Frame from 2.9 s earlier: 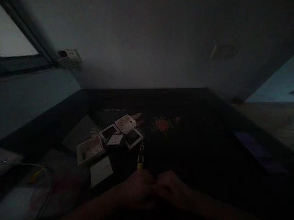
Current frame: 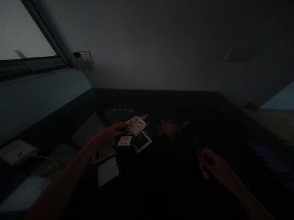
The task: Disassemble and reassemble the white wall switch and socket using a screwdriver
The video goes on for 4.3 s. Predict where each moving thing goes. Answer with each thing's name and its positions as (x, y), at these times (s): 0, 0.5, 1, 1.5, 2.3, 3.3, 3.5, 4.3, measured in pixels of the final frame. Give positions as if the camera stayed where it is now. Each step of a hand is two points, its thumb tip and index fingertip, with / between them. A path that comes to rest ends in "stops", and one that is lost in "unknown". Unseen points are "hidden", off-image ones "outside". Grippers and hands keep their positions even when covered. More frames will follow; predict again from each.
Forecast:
yellow and black screwdriver: (201, 161) (206, 165) (210, 165) (210, 167) (204, 164) stops
white plastic switch back box: hidden (123, 154) (133, 152) (144, 149) (144, 149) (140, 148) (141, 148) (137, 140)
white plastic socket back box: hidden (150, 126) (158, 126) (166, 126) stops
white square cover frame: hidden (155, 144) (162, 147) (171, 150) stops
white five-hole socket module: hidden (141, 142) (149, 142) (160, 142) (158, 141) (159, 139) (160, 136) (167, 123)
right hand: (198, 156)/(202, 161) (201, 159)/(206, 163) (204, 162)/(209, 165) (206, 158)/(212, 163) (165, 148)/(157, 141) (170, 146)/(159, 141) (169, 142)/(161, 138) (174, 126)/(167, 123)

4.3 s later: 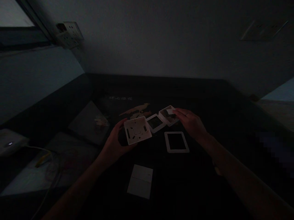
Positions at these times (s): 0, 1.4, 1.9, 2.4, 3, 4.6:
yellow and black screwdriver: (216, 165) (216, 165) (216, 165) (216, 165) (216, 165) (217, 155)
white plastic switch back box: (138, 130) (191, 186) (184, 181) (182, 180) (180, 178) (182, 178)
dark switch module base: (141, 182) (142, 184) (130, 135) (132, 135) (134, 136) (141, 142)
left hand: (136, 142)/(126, 120) (134, 203)/(153, 167) (134, 141)/(133, 124) (137, 137)/(133, 122) (132, 136)/(134, 129) (145, 155)/(145, 131)
right hand: (178, 116)/(171, 112) (200, 173)/(192, 159) (194, 174)/(188, 158) (192, 174)/(187, 159) (189, 176)/(186, 157) (214, 154)/(217, 149)

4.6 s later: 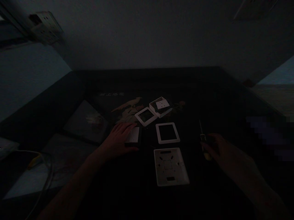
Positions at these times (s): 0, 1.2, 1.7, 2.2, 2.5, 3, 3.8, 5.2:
yellow and black screwdriver: (204, 142) hidden hidden (182, 157) (183, 155) (179, 154) (170, 137) (171, 138)
dark switch module base: (133, 136) (142, 153) (145, 156) (143, 155) (144, 156) (144, 152) (142, 144) (143, 144)
left hand: (137, 148)/(136, 125) (151, 167)/(147, 135) (151, 165)/(151, 141) (150, 165)/(151, 139) (153, 167)/(152, 139) (150, 164)/(152, 139) (148, 159)/(147, 133) (147, 153)/(147, 134)

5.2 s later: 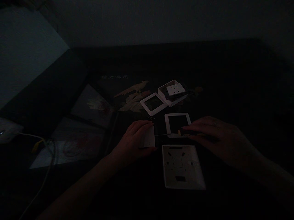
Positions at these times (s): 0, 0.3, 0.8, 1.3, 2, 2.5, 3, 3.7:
left hand: (154, 146)/(154, 125) (153, 146)/(154, 125) (148, 137)/(154, 125) (151, 142)/(154, 125) (155, 146)/(155, 125) (154, 146)/(155, 126) (154, 148)/(156, 126) (155, 149)/(155, 126)
right hand: (191, 131)/(182, 129) (197, 133)/(183, 130) (204, 140)/(184, 135) (194, 136)/(184, 132) (186, 133)/(179, 133) (187, 135)/(180, 132) (185, 136)/(178, 137) (191, 136)/(183, 134)

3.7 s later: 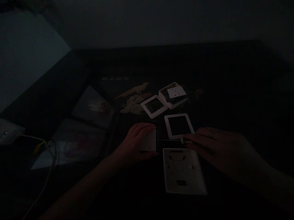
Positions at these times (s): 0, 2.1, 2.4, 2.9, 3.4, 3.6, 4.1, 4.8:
dark switch module base: (150, 140) (150, 139) (150, 139) (150, 139) (150, 140) (149, 139) (149, 139) (147, 146)
white rectangular rocker cap: (153, 141) (153, 141) (153, 140) (153, 140) (152, 141) (153, 140) (152, 139) (152, 89)
left hand: (156, 152)/(156, 129) (156, 150)/(158, 127) (156, 151)/(159, 128) (156, 151)/(159, 127) (156, 151)/(159, 128) (156, 151)/(159, 129) (156, 151)/(158, 129) (159, 156)/(162, 134)
right hand: (192, 141)/(184, 138) (184, 138)/(182, 147) (185, 139)/(180, 143) (190, 138)/(185, 139) (179, 141)/(180, 146) (180, 142)/(181, 148) (186, 147)/(178, 145) (190, 142)/(182, 141)

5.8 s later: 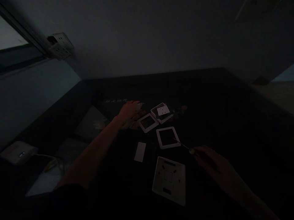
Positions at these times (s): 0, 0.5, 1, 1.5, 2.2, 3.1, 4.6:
yellow and black screwdriver: (195, 153) (183, 161) (190, 149) (188, 164) (185, 193) (182, 188) (179, 196)
white plastic switch back box: (170, 180) (169, 180) (187, 172) (188, 168) stops
dark switch module base: (145, 153) (145, 153) (146, 155) (147, 156) (152, 156) (151, 165) (151, 167)
white rectangular rocker cap: (139, 106) (129, 136) stops
white rectangular rocker cap: (140, 152) (140, 152) (142, 156) (145, 162) (155, 160) (155, 168) (155, 171)
left hand: (141, 108)/(141, 104) (131, 142)/(132, 129) (131, 156)/(146, 150) (137, 167)/(148, 146) (148, 180)/(147, 150) (156, 181)/(161, 157) (154, 175)/(163, 158)
right hand: (195, 156)/(191, 152) (179, 169)/(176, 158) (188, 153)/(185, 150) unknown

